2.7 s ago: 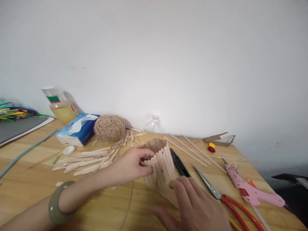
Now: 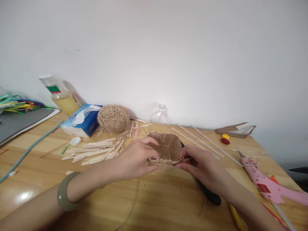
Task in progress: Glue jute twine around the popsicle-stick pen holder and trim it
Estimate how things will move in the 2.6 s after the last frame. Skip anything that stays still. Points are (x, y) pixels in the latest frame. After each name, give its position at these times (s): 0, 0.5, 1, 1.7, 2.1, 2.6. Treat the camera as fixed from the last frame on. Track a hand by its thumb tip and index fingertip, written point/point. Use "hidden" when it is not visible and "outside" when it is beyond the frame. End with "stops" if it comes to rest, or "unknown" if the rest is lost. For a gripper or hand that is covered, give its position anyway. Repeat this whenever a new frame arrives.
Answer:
popsicle-stick pen holder: (164, 153) (164, 153) (167, 150) (166, 147) (168, 147) (175, 161)
braided jute twine: (167, 162) (168, 163) (171, 163) (175, 161) (177, 162) (179, 154)
left hand: (158, 165)/(157, 165) (159, 166)/(156, 168) (169, 170)/(164, 165) (175, 181)/(170, 165) (174, 165)/(172, 169) (165, 135)/(169, 133)
right hand: (175, 162)/(179, 163) (175, 163)/(180, 163) (176, 163)/(180, 163) (177, 163)/(179, 163) (178, 163)/(179, 164) (193, 151)/(192, 153)

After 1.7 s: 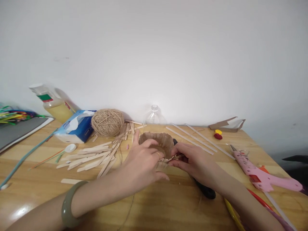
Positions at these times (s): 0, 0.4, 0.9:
popsicle-stick pen holder: (160, 146) (161, 146) (167, 159)
braided jute twine: (168, 159) (169, 159) (170, 152)
left hand: (169, 179)/(164, 163) (167, 163)/(166, 167) (154, 134)/(159, 132)
right hand: (170, 161)/(173, 160) (171, 161)/(172, 161) (182, 147)/(182, 150)

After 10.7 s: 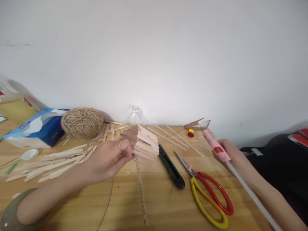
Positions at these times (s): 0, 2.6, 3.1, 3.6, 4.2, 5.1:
popsicle-stick pen holder: (143, 143) (146, 146) (145, 146) (144, 150) (143, 156) (140, 165)
braided jute twine: (141, 189) (141, 189) (141, 189) (145, 145) (148, 144) (150, 153)
pink hot glue gun: (218, 148) (225, 157) stops
left hand: (127, 152)/(126, 159) (135, 152)/(129, 144) (137, 155)/(133, 142) (137, 154)/(140, 145) (138, 156)/(145, 153) (139, 173)/(140, 158)

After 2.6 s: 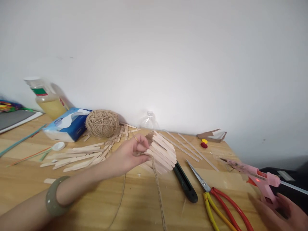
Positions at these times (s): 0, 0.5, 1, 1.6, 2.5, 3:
popsicle-stick pen holder: (161, 153) (161, 152) (159, 156) (158, 162) (155, 170) (152, 170)
braided jute twine: (159, 192) (159, 192) (164, 152) (165, 150) (168, 160) (153, 157)
left hand: (151, 157)/(145, 149) (153, 160)/(149, 147) (152, 159)/(155, 150) (153, 161)/(160, 159) (155, 179)/(155, 164) (154, 171)/(153, 164)

